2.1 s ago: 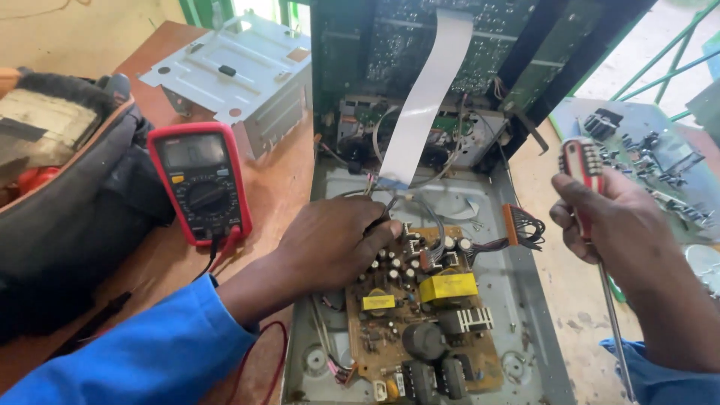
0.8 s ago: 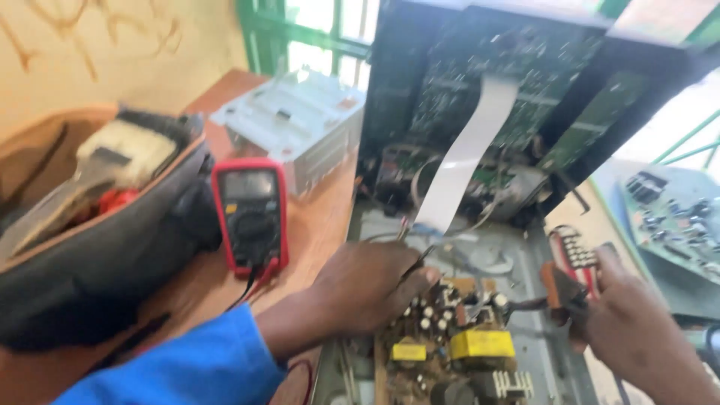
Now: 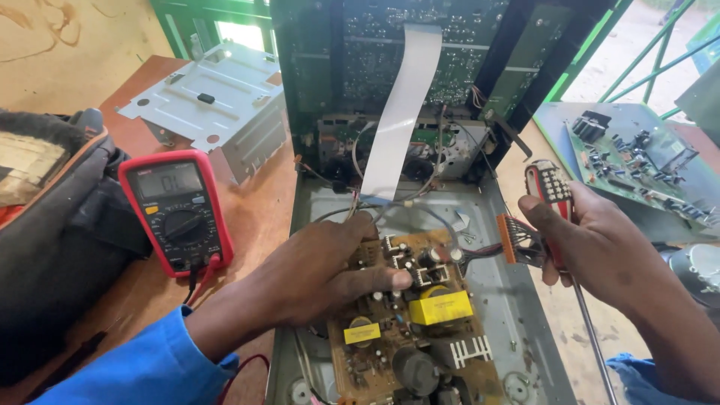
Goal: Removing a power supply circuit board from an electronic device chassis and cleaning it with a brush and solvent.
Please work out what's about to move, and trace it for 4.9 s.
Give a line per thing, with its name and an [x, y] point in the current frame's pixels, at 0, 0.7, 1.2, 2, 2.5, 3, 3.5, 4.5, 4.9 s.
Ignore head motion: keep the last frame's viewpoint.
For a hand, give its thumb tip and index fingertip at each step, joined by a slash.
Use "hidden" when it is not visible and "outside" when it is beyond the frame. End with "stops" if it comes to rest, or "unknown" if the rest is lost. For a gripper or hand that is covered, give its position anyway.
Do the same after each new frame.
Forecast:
power supply circuit board: [411, 326] [430, 263] [420, 238] [439, 266] [452, 246] [473, 218] [544, 164] [497, 312] [474, 341]
screwdriver with stars-and-stripes handle: [560, 242] [568, 235] [549, 281] [569, 278] stops
open device chassis with upright front panel: [405, 214] [405, 214] [405, 214] [405, 214] [405, 214] [405, 214] [398, 224] [392, 168] [389, 172]
left hand: [406, 278]/[359, 261] [370, 194]/[360, 212] [361, 180]/[331, 207] [399, 222]/[356, 228] [392, 215]/[362, 217] [381, 194]/[354, 223] [438, 378]/[432, 379] [365, 312]/[333, 297] [329, 265]/[336, 274]
right hand: [522, 198]/[538, 225] [534, 225]/[563, 239] [539, 240]/[560, 259] [528, 253]/[480, 211] [498, 264]/[483, 199] [545, 254]/[545, 175] [577, 250]/[648, 144] [538, 384]/[588, 333] outside/[534, 370]

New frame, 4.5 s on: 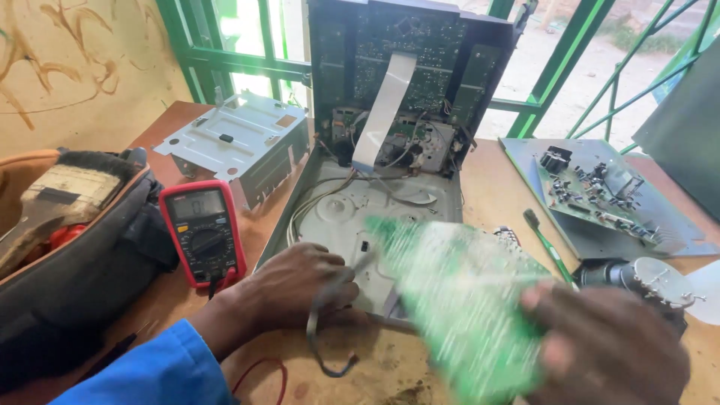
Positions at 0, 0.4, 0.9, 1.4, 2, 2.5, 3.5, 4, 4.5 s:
power supply circuit board: [467, 304] [453, 335] [437, 369] [455, 371] [459, 369] [466, 385] [485, 379] [474, 378] [481, 364]
open device chassis with upright front panel: [382, 191] [379, 193] [379, 193] [379, 193] [379, 193] [379, 193] [380, 175] [369, 180] [367, 179]
left hand: [360, 313]/[332, 301] [330, 266]/[336, 276] [362, 372]/[376, 369] [372, 403]/outside outside outside [347, 279]/[333, 276] [346, 277]/[329, 272] [341, 273]/[323, 269]
right hand: [500, 360]/[537, 317] [494, 401]/[502, 357] outside outside [499, 364]/[501, 373] outside/[501, 359] [525, 387]/[513, 337] [513, 375]/[483, 326] [524, 370]/[501, 309]

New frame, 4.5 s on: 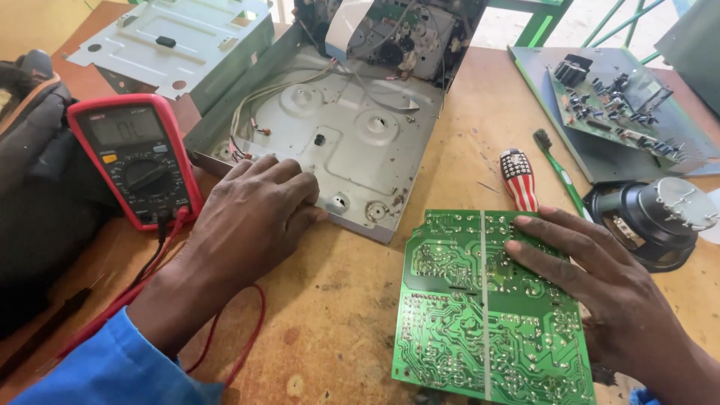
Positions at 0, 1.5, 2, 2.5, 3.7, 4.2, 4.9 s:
power supply circuit board: [486, 306] hidden [455, 295] [455, 295] [456, 288] [457, 274] [461, 275]
wooden-handled paintbrush: outside outside outside [398, 202] [441, 237] [477, 288] [565, 147]
left hand: [325, 214]/[303, 210] [341, 249]/[354, 245] outside [276, 231]/[341, 194] [406, 329]/[413, 288] [413, 333]/[411, 285] [420, 327]/[418, 272]

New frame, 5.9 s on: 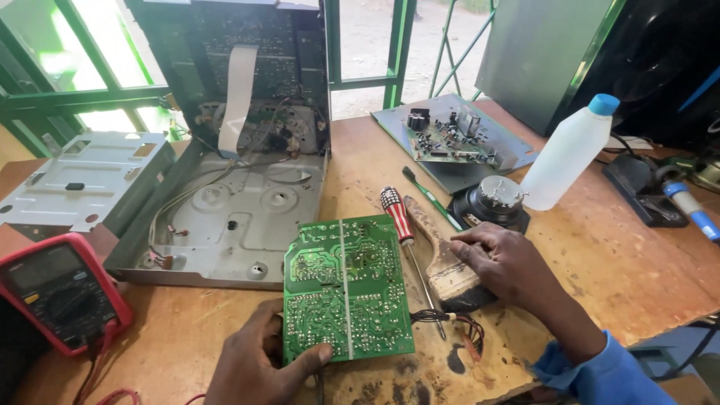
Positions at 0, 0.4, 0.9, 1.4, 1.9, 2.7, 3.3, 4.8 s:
white plastic solvent bottle: [566, 155] [566, 155] [536, 127] [376, 187] [385, 188] [389, 187] [408, 169] [420, 162]
blue bottle cap: [603, 105] [603, 105] [517, 83] [289, 183] [295, 184] [286, 194] [270, 282] [263, 302]
left hand: [330, 347]/[305, 305] [312, 311]/[282, 279] [328, 234]/[320, 204] [297, 182]/[304, 168] [308, 189]/[317, 172] [306, 187]/[307, 206] [284, 259]/[274, 295] [280, 284]/[296, 318]
right hand: [454, 244]/[452, 244] [561, 167]/[620, 155] [497, 163]/[548, 119] [360, 224]/[364, 154] [367, 216]/[372, 154] [377, 208]/[375, 153] [417, 171]/[387, 146] [436, 180]/[394, 151]

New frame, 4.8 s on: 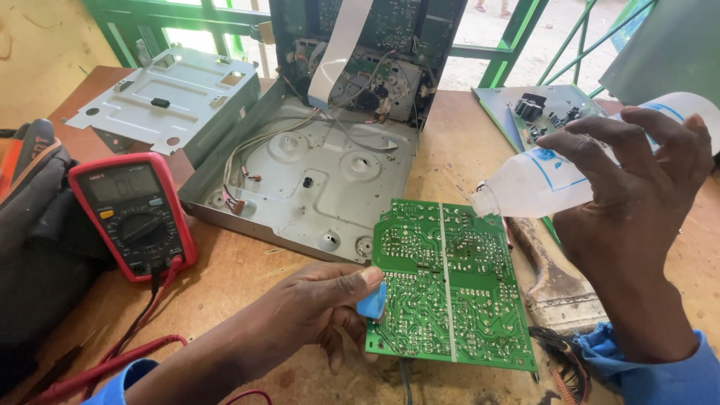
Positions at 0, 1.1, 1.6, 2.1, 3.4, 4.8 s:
white plastic solvent bottle: [579, 163] [536, 219] [580, 204] [619, 190] [560, 177] [480, 86]
blue bottle cap: [372, 299] [359, 278] [355, 279] [351, 281] [354, 281] [359, 273]
left hand: [378, 273]/[385, 317] [362, 251]/[385, 288] [360, 252]/[384, 292] [357, 253]/[389, 276] [362, 250]/[389, 294] [360, 252]/[385, 264]
right hand: [593, 191]/[550, 142] [487, 219]/[494, 209] [536, 238]/[541, 208] [592, 192]/[608, 169] [552, 182]/[530, 159] [433, 133]/[474, 63]

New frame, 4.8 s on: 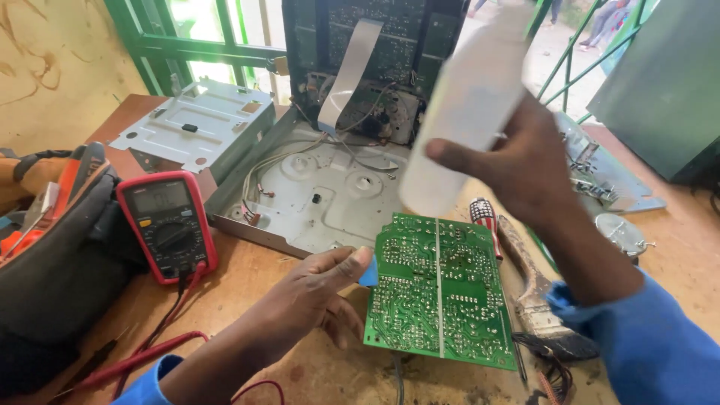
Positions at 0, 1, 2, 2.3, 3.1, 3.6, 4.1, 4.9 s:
power supply circuit board: [440, 288] [435, 321] [434, 290] [438, 287] [438, 292] [442, 296] [417, 321] [439, 297]
wooden-handled paintbrush: [540, 298] [540, 298] [540, 298] [540, 298] [507, 257] [459, 221] [394, 229] [470, 193]
white plastic solvent bottle: [467, 118] [346, 176] stops
blue bottle cap: [368, 272] [373, 289] [354, 100] stops
left hand: [369, 254]/[390, 267] [376, 268]/[393, 274] [359, 247]/[371, 277] [374, 285]/[382, 268] [387, 307]/[392, 259] [388, 310]/[396, 261] stops
right hand: [430, 155]/[464, 98] [381, 308]/[356, 273] [399, 95]/[399, 80] [530, 259]/[545, 256] [521, 231]/[523, 228] [429, 230]/[447, 240] [381, 247]/[403, 247] [447, 204]/[482, 208]

